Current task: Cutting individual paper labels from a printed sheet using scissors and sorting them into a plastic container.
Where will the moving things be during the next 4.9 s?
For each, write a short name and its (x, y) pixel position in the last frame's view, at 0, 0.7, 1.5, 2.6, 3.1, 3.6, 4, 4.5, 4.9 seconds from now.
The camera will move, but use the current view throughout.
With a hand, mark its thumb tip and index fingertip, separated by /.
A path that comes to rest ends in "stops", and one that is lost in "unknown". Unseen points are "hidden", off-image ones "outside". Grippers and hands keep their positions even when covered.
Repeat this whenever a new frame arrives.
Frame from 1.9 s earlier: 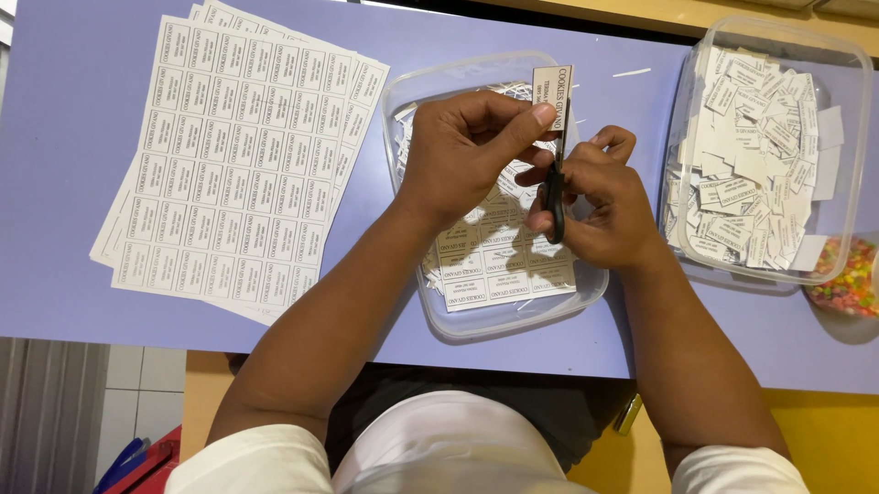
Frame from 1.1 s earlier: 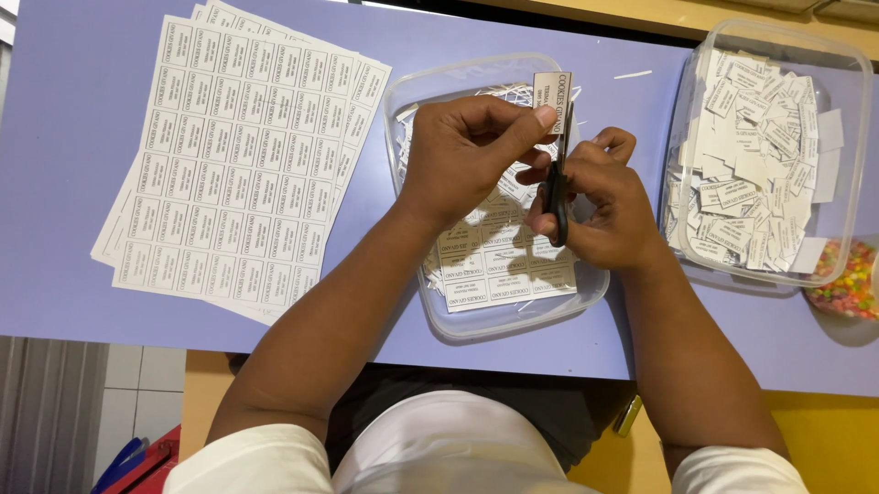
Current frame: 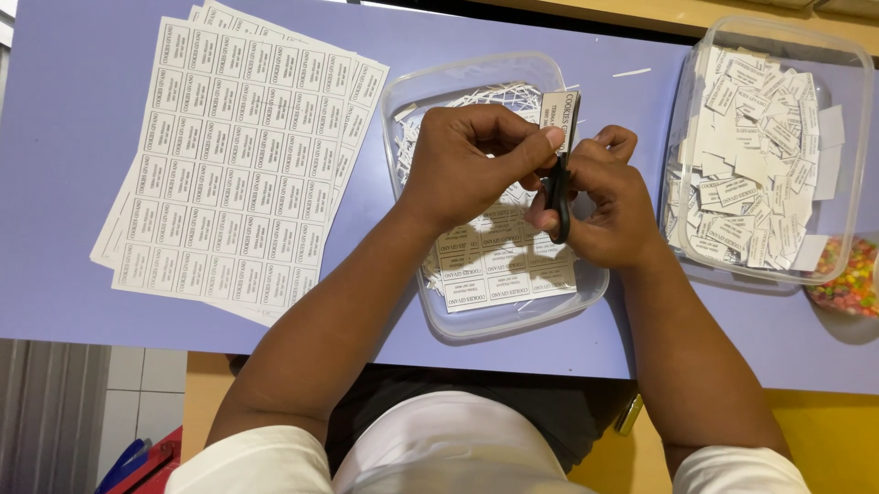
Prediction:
black-handled scissors: (562, 170) (562, 170) (569, 157) (642, 114) (598, 116) (638, 116) (640, 120) (617, 135) (593, 169)
small printed paper label: (558, 122) (556, 126) (544, 84) (561, 128) (762, 192) (731, 172) stops
small printed paper label: hidden hidden hidden hidden hidden hidden hidden (502, 174) (559, 101)
left hand: (554, 137)/(550, 147) (555, 143)/(550, 151) (535, 108)/(544, 112) (574, 146)/(563, 140) (763, 192)/(719, 190) (583, 163)/(577, 151) (473, 214)/(437, 193) (513, 188)/(510, 170) (566, 112)/(562, 99)
right hand: (524, 228)/(534, 203) (525, 227)/(537, 205) (536, 203)/(527, 167) (614, 134)/(589, 115) (559, 134)/(554, 117) (600, 144)/(594, 122) (603, 144)/(593, 123) (578, 174)/(571, 144) (565, 211)/(552, 165)

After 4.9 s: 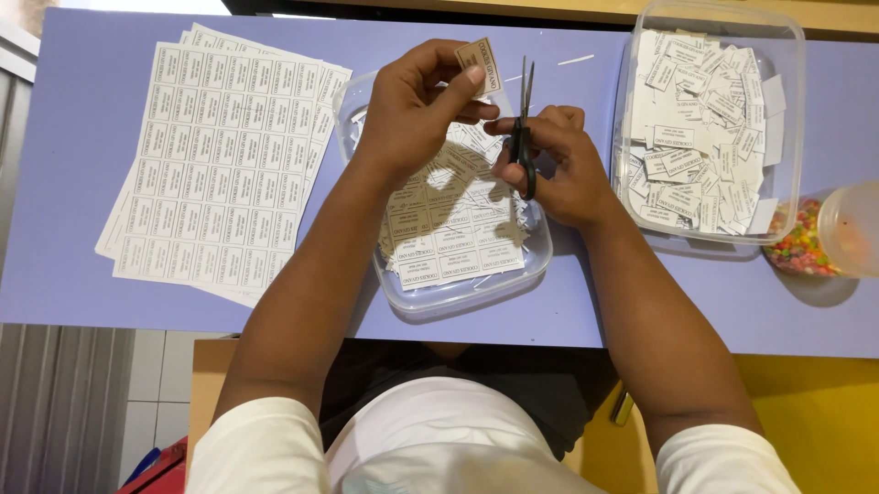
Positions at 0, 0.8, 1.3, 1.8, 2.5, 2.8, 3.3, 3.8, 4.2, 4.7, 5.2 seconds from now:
black-handled scissors: (522, 130) (504, 139) stops
small printed paper label: (478, 67) (483, 77) (486, 76) (486, 78) (477, 79) (477, 84) (479, 91) (482, 102) (482, 105) (484, 110) (474, 93)
left hand: (483, 76)/(482, 66) (490, 100)/(475, 64) (491, 99)/(475, 65) (492, 100)/(477, 67) (481, 85)/(468, 94) (482, 88)/(466, 110) (486, 96)/(473, 115) (491, 107)/(470, 125) (490, 108)/(460, 129) (495, 114)/(458, 133) (487, 103)/(472, 109)
right hand: (497, 169)/(490, 133) (487, 185)/(490, 181) (488, 184)/(487, 176) (487, 186)/(481, 170) (485, 190)/(479, 161) (485, 192)/(480, 165) (487, 192)/(480, 161) (487, 195)/(495, 183) (487, 198)/(494, 182) (488, 199)/(493, 185) (484, 190)/(483, 163)

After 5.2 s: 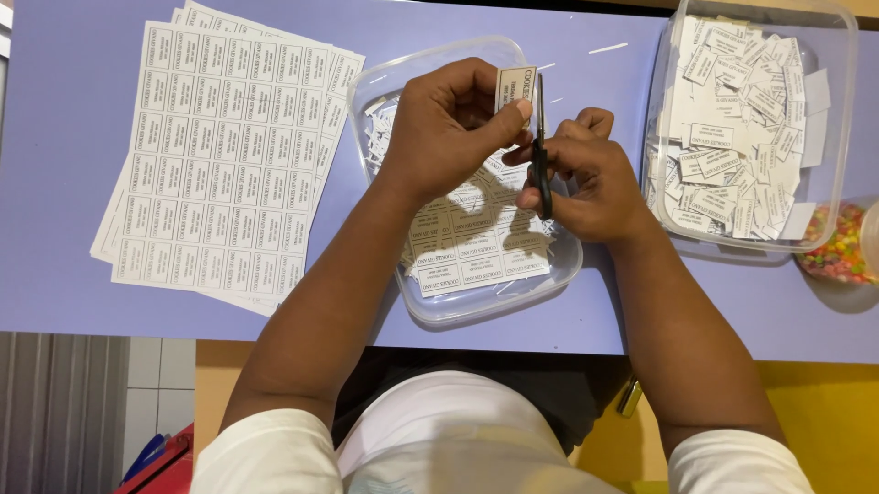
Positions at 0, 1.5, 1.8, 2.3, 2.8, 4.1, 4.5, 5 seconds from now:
small printed paper label: (515, 97) (510, 104) (508, 103) (509, 105) (512, 118) stops
right hand: (516, 200)/(513, 168) (519, 210)/(516, 196) (517, 210)/(509, 178) (516, 207)/(516, 193) (519, 206)/(523, 199) (522, 218)/(518, 200) (517, 211)/(521, 201) (517, 213)/(509, 177)

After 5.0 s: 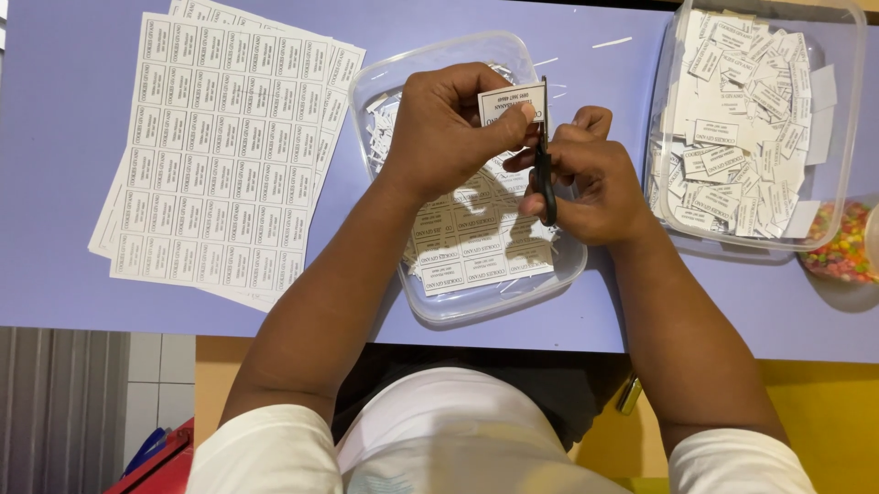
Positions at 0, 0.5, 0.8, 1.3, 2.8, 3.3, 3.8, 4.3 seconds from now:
small printed paper label: (511, 107) (492, 88) (499, 81) (521, 67) (524, 89) stops
left hand: (532, 110)/(516, 117) (525, 91)/(494, 96) (530, 86)/(507, 83) (530, 84)/(520, 105) (533, 103)/(497, 127) (531, 103)/(492, 124) (534, 109)/(493, 130) (530, 95)/(504, 118)
right hand: (519, 210)/(511, 172) (519, 197)/(514, 161) (520, 195)/(516, 155) (528, 200)/(511, 154) (526, 214)/(527, 202) (522, 214)/(521, 192) (519, 211)/(517, 189) (521, 211)/(510, 173)

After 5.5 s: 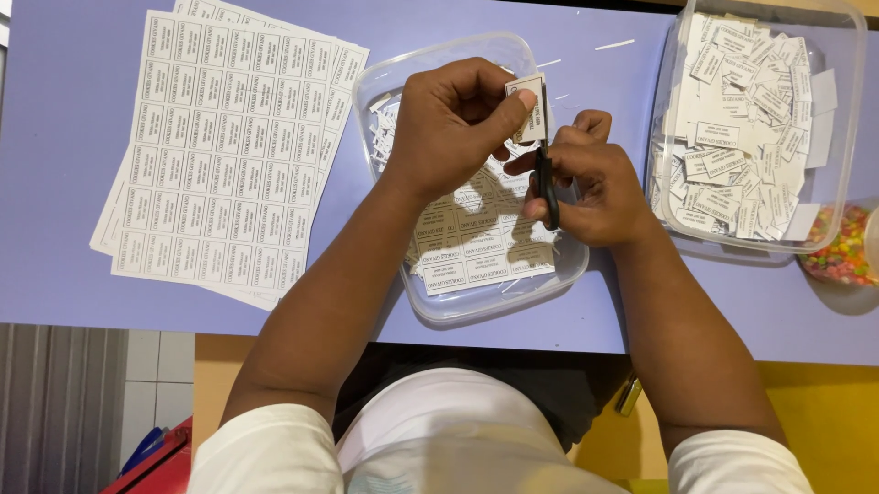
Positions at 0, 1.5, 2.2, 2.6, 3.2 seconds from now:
small printed paper label: (526, 110) (503, 96) (503, 96) (507, 106) (508, 111)
left hand: (533, 98)/(515, 116) (530, 94)/(508, 96) (532, 92)/(517, 105) (530, 102)/(520, 112) (528, 107)/(509, 122)

